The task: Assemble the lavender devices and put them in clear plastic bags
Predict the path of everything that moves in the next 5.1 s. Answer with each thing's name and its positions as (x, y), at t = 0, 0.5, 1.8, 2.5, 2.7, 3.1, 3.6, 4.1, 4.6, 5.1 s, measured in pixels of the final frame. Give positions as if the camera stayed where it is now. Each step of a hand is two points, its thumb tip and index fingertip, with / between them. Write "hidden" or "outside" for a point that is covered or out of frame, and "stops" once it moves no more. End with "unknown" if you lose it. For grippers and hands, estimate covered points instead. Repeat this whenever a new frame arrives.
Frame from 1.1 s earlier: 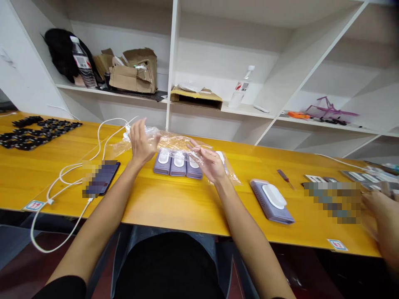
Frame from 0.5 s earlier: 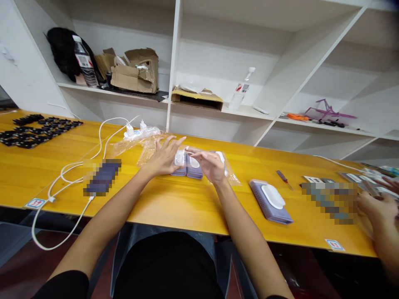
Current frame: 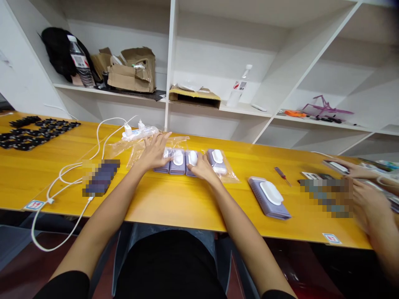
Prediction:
lavender device with white oval top: (193, 163) (197, 157) (206, 159) (204, 152) (200, 154) (194, 157) (189, 157) (186, 157) (187, 151) (181, 139)
clear plastic bag: (147, 149) (147, 148) (149, 150) (157, 149) (158, 150) (160, 151) (159, 153) (159, 155) (168, 152) (171, 140)
left hand: (172, 157)/(172, 133) (171, 157)/(171, 133) (170, 163)/(174, 142) (173, 163)/(175, 144) (175, 164)/(176, 146) (178, 167)/(180, 149) (180, 169)/(182, 151) (182, 167)/(183, 151) (183, 165)/(183, 145) (190, 157)/(176, 137)
right hand: (189, 165)/(197, 154) (194, 163)/(204, 149) (215, 169)/(211, 152) (210, 163)/(210, 147) (206, 165)/(204, 149) (200, 169)/(199, 151) (194, 169)/(197, 151) (187, 169)/(194, 148) (183, 163)/(205, 131) (183, 163)/(183, 142)

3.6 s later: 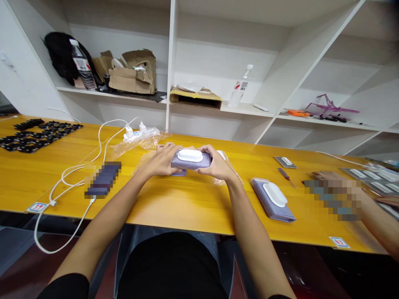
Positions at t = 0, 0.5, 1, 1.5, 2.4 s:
lavender device with white oval top: (190, 159) (187, 159) (188, 152) (181, 140) (189, 139)
clear plastic bag: (160, 154) (160, 156) (169, 153) (171, 142) (176, 149)
left hand: (182, 170)/(183, 152) (183, 168)/(184, 152) (184, 166)/(184, 146) (191, 159)/(177, 138) (194, 162)/(180, 135)
right hand: (196, 171)/(198, 152) (188, 170)/(195, 149) (184, 164)/(206, 132) (184, 165)/(184, 143) (175, 166)/(185, 147)

